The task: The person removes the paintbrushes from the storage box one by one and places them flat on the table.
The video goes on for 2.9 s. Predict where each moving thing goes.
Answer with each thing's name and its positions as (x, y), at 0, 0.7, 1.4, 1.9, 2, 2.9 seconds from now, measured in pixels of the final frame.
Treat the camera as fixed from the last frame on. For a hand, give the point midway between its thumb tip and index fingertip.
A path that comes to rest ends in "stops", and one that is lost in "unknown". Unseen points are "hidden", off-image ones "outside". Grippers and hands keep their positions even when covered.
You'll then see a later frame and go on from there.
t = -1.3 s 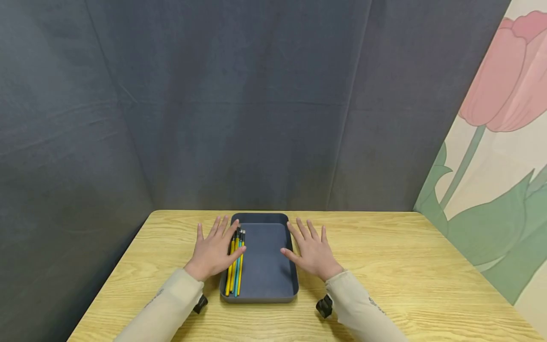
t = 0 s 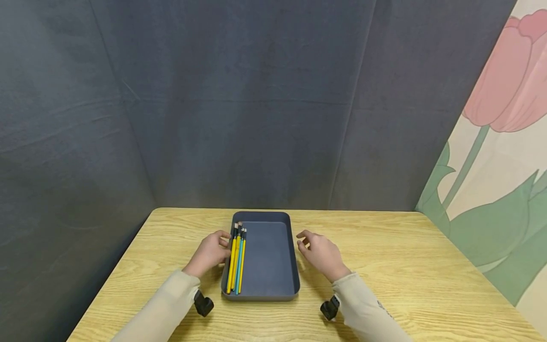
right hand: (304, 241) (304, 239) (291, 228) (273, 229) (271, 230) (255, 233)

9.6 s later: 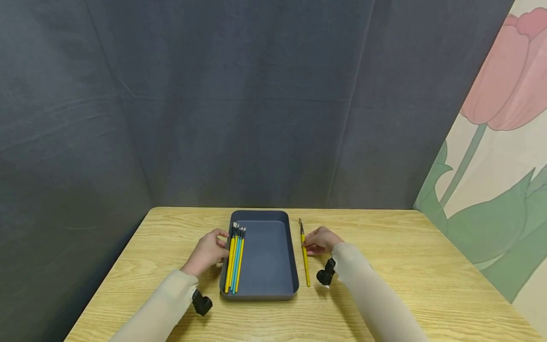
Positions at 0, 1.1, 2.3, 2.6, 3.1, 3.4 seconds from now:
right hand: (309, 243) (308, 245) (301, 224) (290, 223) (266, 230) (258, 235)

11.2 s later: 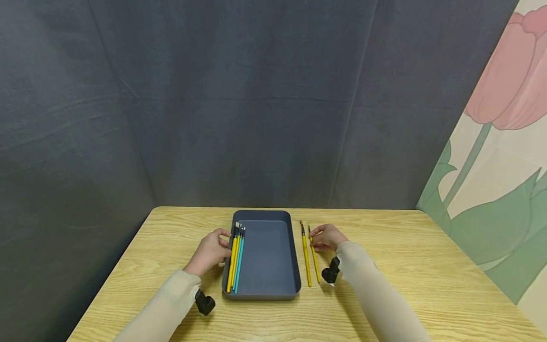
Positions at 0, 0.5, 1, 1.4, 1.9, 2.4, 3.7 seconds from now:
right hand: (316, 241) (316, 242) (316, 242) (316, 241) (317, 236) (297, 219) (248, 237)

